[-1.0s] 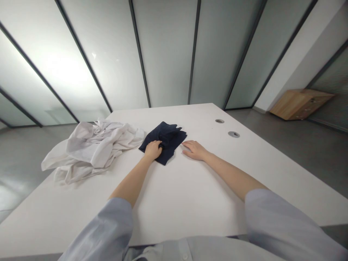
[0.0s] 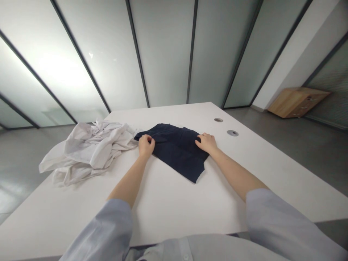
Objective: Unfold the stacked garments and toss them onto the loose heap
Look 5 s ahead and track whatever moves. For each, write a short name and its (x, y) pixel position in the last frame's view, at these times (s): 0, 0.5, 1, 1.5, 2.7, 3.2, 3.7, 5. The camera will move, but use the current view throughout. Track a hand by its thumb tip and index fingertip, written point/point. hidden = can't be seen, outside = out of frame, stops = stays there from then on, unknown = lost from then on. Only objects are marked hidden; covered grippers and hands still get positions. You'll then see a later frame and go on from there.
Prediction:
dark navy shirt: (175, 148) (176, 148) (179, 150) (182, 139) (177, 149) (127, 98) (93, 133) (85, 153)
left hand: (151, 140)/(151, 139) (166, 148)/(166, 133) (165, 152)/(169, 149) (150, 139)/(150, 134) (170, 154)/(170, 148) (116, 101)/(111, 98) (107, 142)/(103, 138) (128, 124)/(123, 112)
right hand: (195, 140)/(197, 139) (187, 143)/(182, 141) (188, 142)/(183, 141) (204, 133)/(213, 132) (194, 132)/(189, 138) (198, 133)/(196, 137) (195, 135)/(194, 139) (194, 137)/(194, 141)

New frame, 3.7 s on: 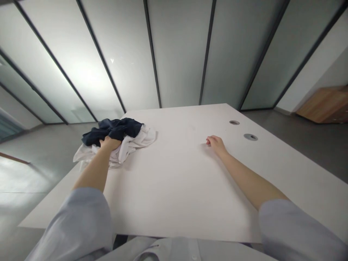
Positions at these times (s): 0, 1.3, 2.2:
dark navy shirt: (113, 130) (109, 147) (109, 147)
left hand: (124, 139)/(119, 135) (143, 124)/(139, 113) (177, 145)/(175, 140)

